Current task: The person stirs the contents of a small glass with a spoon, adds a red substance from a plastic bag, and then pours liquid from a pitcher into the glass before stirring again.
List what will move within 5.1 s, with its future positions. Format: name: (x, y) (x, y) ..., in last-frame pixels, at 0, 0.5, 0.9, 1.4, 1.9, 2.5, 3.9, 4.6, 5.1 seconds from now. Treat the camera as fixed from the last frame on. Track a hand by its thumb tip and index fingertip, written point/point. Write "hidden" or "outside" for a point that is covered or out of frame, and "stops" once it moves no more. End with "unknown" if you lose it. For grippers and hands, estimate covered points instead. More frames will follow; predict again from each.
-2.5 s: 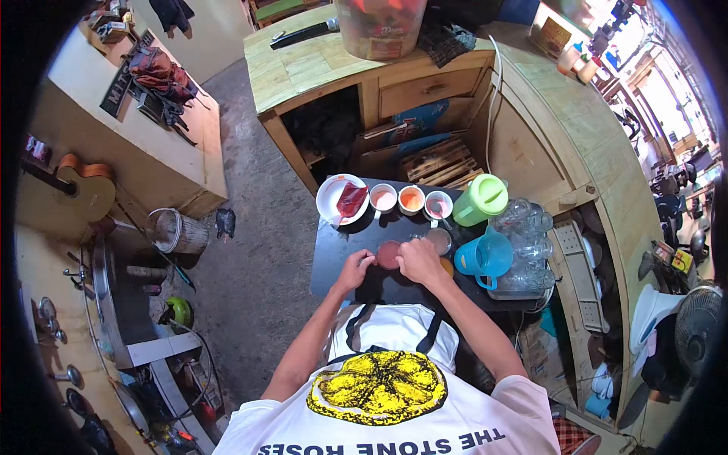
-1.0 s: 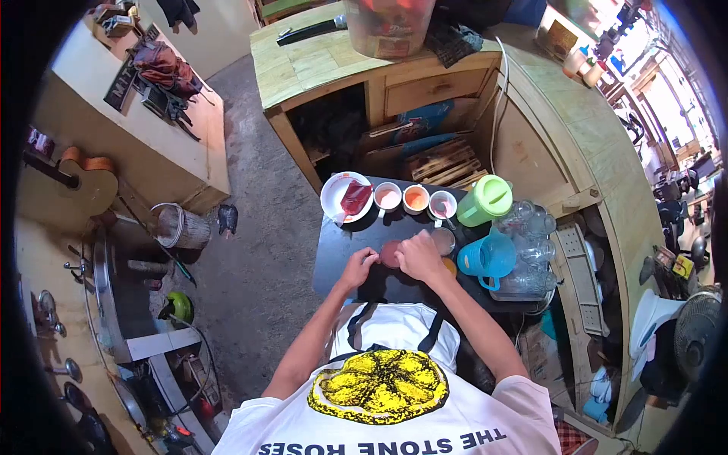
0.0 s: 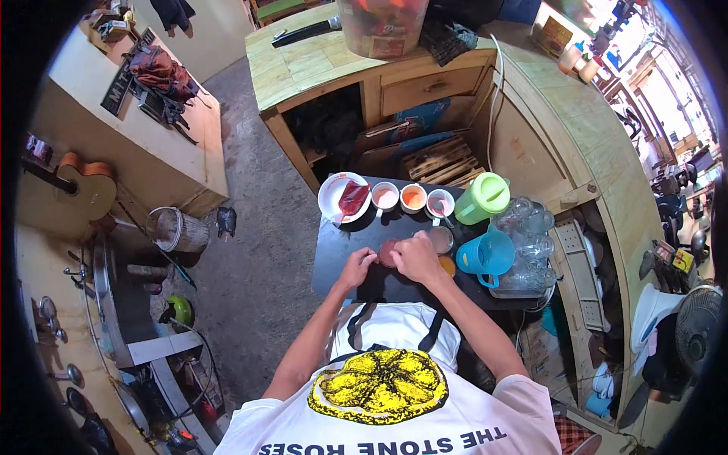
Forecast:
metal spoon: (394, 251) (400, 252) (402, 256) (398, 253) (402, 256) (400, 254) (442, 245) (447, 243) (446, 250)
glass mug of pink drink: (388, 253) (390, 253) (392, 253) (391, 252) (393, 253) (391, 252) (408, 240) stops
left hand: (374, 255)/(376, 260) (374, 255)/(376, 259) (375, 255)/(376, 259) (375, 255)/(375, 259) (375, 256)/(376, 260) (375, 255)/(376, 259) (390, 236)/(389, 240) (394, 233)/(392, 235) (415, 255)/(414, 258)
right hand: (395, 254)/(403, 255) (399, 249)/(408, 250) (404, 249)/(410, 253) (399, 254)/(405, 256) (406, 242)/(412, 245) (402, 250)/(410, 256) (459, 252)/(461, 256) (463, 254)/(463, 255) (474, 264)/(467, 265)

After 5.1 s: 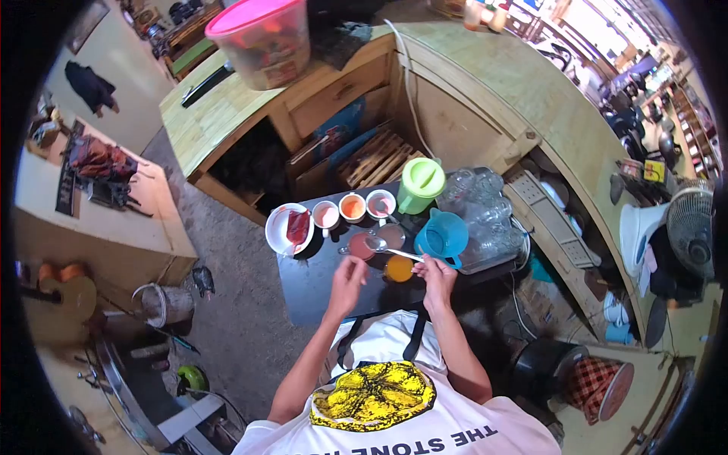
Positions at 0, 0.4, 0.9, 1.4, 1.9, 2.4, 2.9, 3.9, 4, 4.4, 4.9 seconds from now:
metal spoon: (394, 250) (391, 255) (364, 256) (359, 263) (362, 262) (329, 255) (295, 260) (329, 277) (332, 279) (332, 266) (353, 284)
empty clear glass mug: (496, 242) (496, 242) (496, 242) (493, 241) (540, 237) (401, 292) (327, 282) stops
left hand: (364, 266)/(364, 268) (397, 276)/(397, 261) (370, 278)/(367, 274) (360, 285)/(350, 279) (363, 284)/(354, 280) (329, 279)/(320, 278) (299, 286)/(290, 287) (340, 298)/(339, 293) (345, 299)/(344, 296) (320, 284)/(324, 287) (311, 229)/(290, 224)
right hand: (426, 255)/(419, 257) (409, 277)/(401, 279) (418, 276)/(421, 291) (498, 245)/(510, 226) (554, 235)/(545, 234) (423, 319)/(384, 283) (328, 301)/(328, 279) (357, 300)/(358, 288) (350, 305)/(349, 300) (349, 292)/(345, 286) (373, 298)/(369, 302)

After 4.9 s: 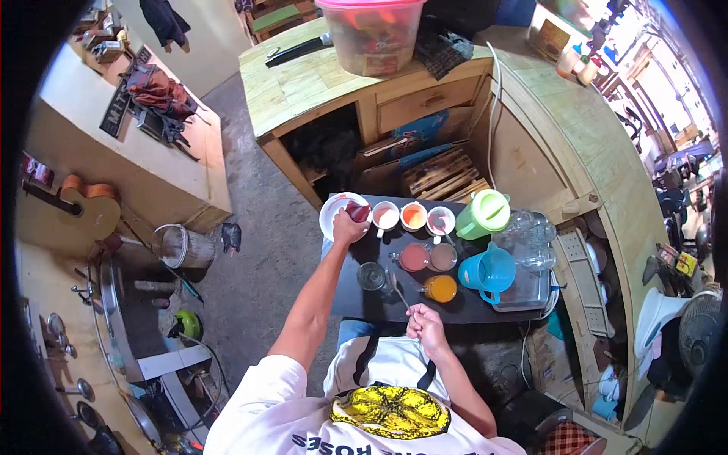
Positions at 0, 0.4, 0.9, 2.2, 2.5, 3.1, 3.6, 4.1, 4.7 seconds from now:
metal spoon: (399, 292) (392, 298) (393, 276) (393, 279) (395, 277) (394, 278) (394, 278) (390, 276) (388, 273)
plastic bag of red syrup: (356, 213) (353, 213) (338, 242) (355, 262) (357, 259) (354, 257) (354, 258) (351, 255) (347, 253)
left hand: (367, 225)/(346, 213) (361, 221)/(346, 215) (349, 247)/(338, 232) (364, 272)/(345, 249) (367, 270)/(348, 247) (369, 267)/(347, 244) (369, 267)/(347, 244) (362, 264)/(343, 244) (359, 262)/(341, 243)
right hand: (414, 311)/(409, 314) (409, 312)/(405, 317) (404, 294)/(402, 304) (406, 298)/(405, 307) (409, 295)/(408, 305) (409, 297)/(408, 307) (409, 297)/(407, 308) (405, 294)/(404, 305) (403, 292)/(401, 302)

